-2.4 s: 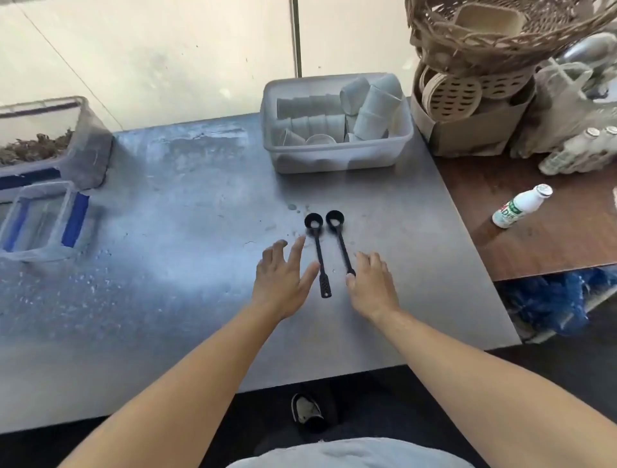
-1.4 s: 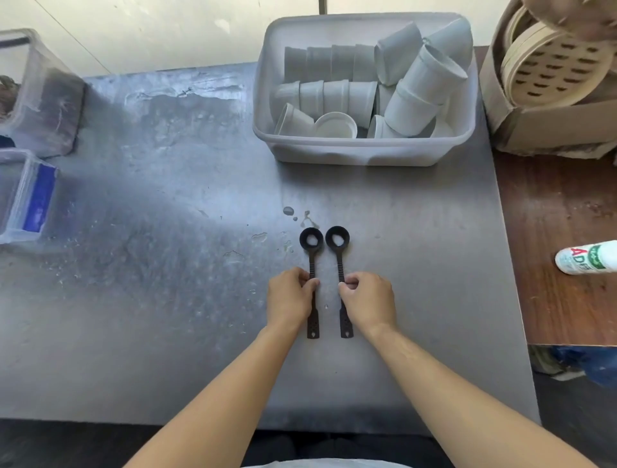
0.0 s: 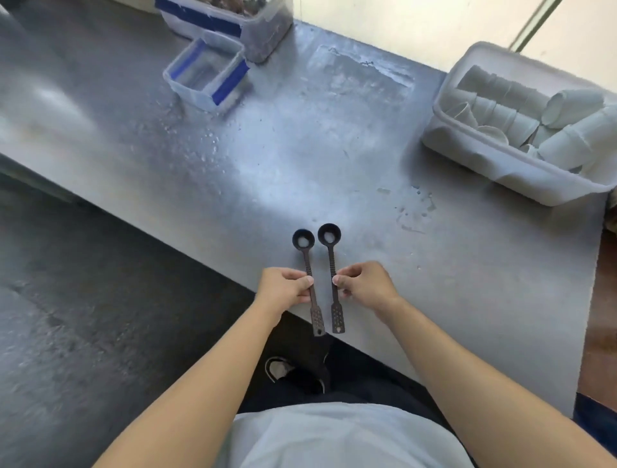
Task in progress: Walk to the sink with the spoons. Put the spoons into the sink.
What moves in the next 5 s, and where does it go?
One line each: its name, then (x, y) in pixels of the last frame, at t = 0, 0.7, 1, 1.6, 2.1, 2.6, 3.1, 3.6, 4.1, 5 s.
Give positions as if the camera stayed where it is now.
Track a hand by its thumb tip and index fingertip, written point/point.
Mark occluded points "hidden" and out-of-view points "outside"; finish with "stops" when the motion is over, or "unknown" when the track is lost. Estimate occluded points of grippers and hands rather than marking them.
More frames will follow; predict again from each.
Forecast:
dark long-handled measuring spoon: (309, 280) (114, 369) (34, 406) outside outside outside outside outside outside outside
dark long-handled measuring spoon: (334, 277) (140, 346) (54, 368) outside outside outside outside outside outside outside
left hand: (311, 281)/(308, 279) (112, 374)/(114, 371) (35, 407)/(37, 406) outside outside outside outside outside outside outside
right hand: (334, 280)/(337, 284) (144, 341)/(145, 346) (66, 360)/(71, 364) outside outside outside outside outside outside outside

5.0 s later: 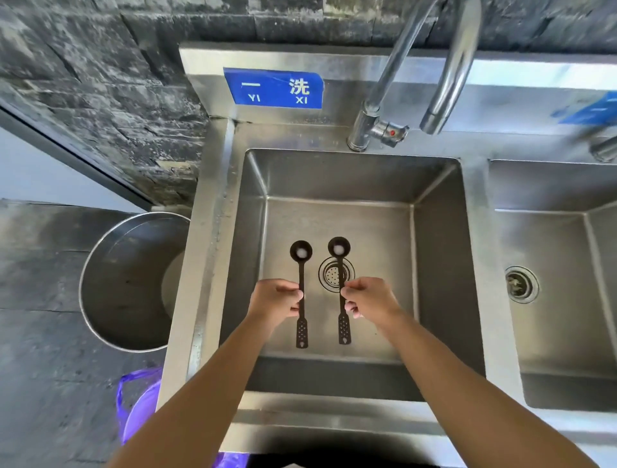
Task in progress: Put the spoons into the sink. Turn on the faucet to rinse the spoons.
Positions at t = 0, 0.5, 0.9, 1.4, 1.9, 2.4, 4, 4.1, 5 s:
dark long-handled measuring spoon: (302, 293) (298, 256) (288, 238) (283, 232) stops
dark long-handled measuring spoon: (342, 290) (322, 258) (303, 237) (297, 231) stops
left hand: (299, 296)/(303, 291) (295, 259)/(297, 255) (285, 241)/(289, 237) (277, 236)/(281, 230) (275, 234)/(278, 234) (285, 235)/(279, 234) (331, 154)/(331, 135) stops
right hand: (345, 293)/(343, 292) (325, 259)/(323, 261) (307, 240)/(305, 239) (302, 234)/(299, 234) (302, 232)/(298, 234) (321, 223)/(324, 219) (394, 132)/(389, 120) (393, 130)/(384, 120) unknown

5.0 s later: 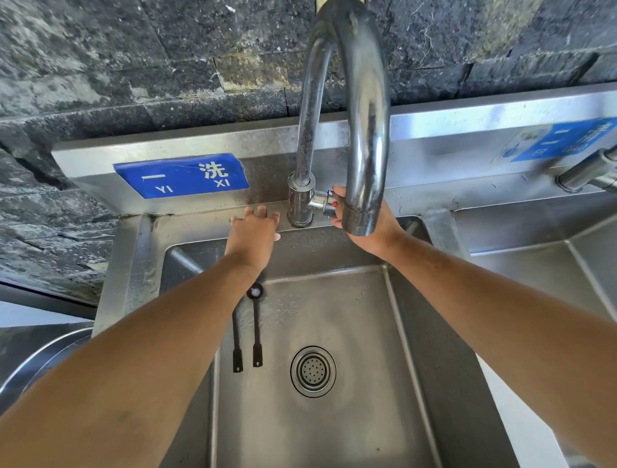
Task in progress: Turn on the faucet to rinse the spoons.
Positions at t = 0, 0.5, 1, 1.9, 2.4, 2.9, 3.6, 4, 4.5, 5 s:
dark long-handled measuring spoon: (256, 324) (256, 324) (256, 324) (256, 324) (256, 323) (284, 328) (307, 360) (324, 381) (336, 407) (342, 416)
left hand: (273, 236)/(269, 214) (273, 235)/(268, 217) (276, 239)/(272, 213) (253, 349)/(255, 343) (257, 349)/(261, 340) (290, 360)/(286, 353) (320, 396)/(322, 392) (306, 398)/(304, 423) (317, 362)/(341, 385) (332, 379)/(343, 381)

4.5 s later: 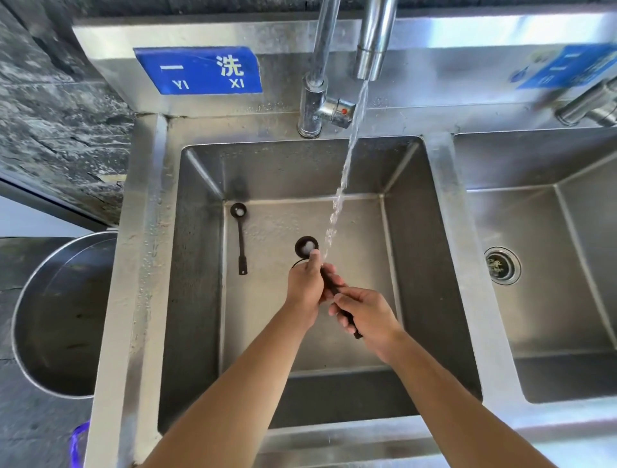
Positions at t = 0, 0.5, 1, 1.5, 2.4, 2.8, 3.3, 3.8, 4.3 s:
dark long-handled measuring spoon: (330, 286) (333, 294) (337, 298) (335, 303) (338, 303) (335, 304) (343, 296) (333, 302) (335, 301)
left hand: (316, 253)/(334, 272) (328, 268)/(336, 272) (325, 257)/(337, 275) (320, 264)/(325, 267) (307, 254)/(331, 259) (308, 245)/(325, 263) (322, 261)/(331, 269) (318, 267)/(323, 265) (321, 269)/(327, 265)
right hand: (339, 300)/(328, 305) (333, 287)/(325, 298) (336, 294)/(328, 303) (335, 298)/(325, 306) (334, 301)/(334, 306) (333, 301)/(328, 310) (347, 297)/(346, 315) (337, 306)/(328, 307) (336, 307)/(330, 309)

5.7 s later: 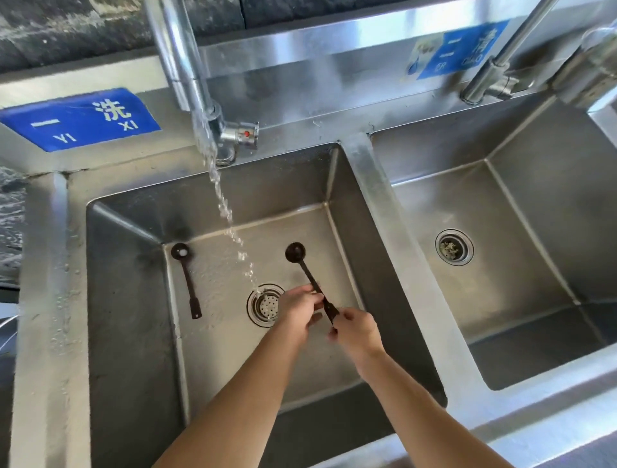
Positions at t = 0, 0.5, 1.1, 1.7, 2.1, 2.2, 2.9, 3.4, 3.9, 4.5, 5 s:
dark long-handled measuring spoon: (188, 280) (188, 280) (188, 280) (188, 280) (188, 280) (188, 280) (188, 280) (189, 280) (189, 281) (212, 287) (254, 274)
dark long-handled measuring spoon: (315, 286) (328, 257) (328, 240) (330, 234) stops
left hand: (322, 300)/(323, 286) (327, 268)/(331, 256) (327, 244)/(326, 238) (331, 250)/(326, 247) (308, 290)/(309, 289) (299, 305)/(305, 306) (199, 329)/(207, 322) (190, 308)/(194, 306) (191, 303)/(193, 306) (218, 319)/(217, 305) (266, 318)/(259, 295)
right hand: (340, 316)/(326, 321) (336, 292)/(332, 291) (337, 275)/(335, 271) (338, 275)/(337, 272) (317, 288)/(316, 283) (312, 294)/(309, 288) (222, 320)/(214, 324) (196, 289)/(192, 294) (193, 292)/(191, 291) (220, 304)/(217, 300) (265, 291)/(250, 292)

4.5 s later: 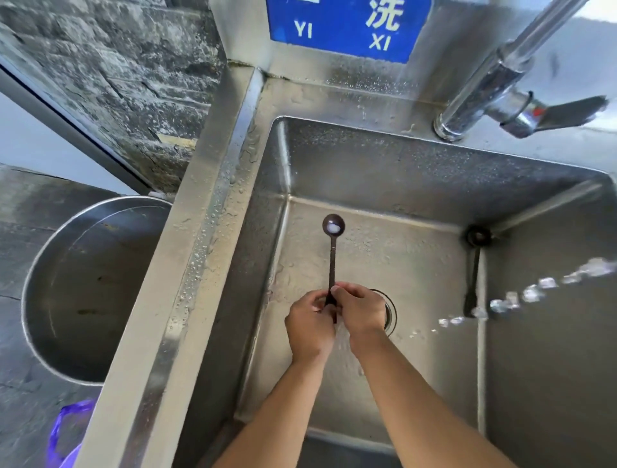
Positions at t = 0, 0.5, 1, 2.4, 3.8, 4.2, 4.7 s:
dark long-handled measuring spoon: (333, 268) (405, 284) (415, 292) (416, 359) (416, 358) (417, 364) (409, 355)
left hand: (331, 310)/(341, 294) (409, 348)/(419, 318) (410, 326)/(421, 329) (404, 314)/(414, 313) (403, 298)/(408, 309) (403, 324)/(410, 334) (398, 297)/(406, 302)
right hand: (335, 292)/(335, 286) (410, 311)/(400, 306) (411, 318)/(404, 325) (427, 363)/(410, 363) (426, 372)/(419, 374) (435, 379)/(424, 367) (423, 380)/(412, 384)

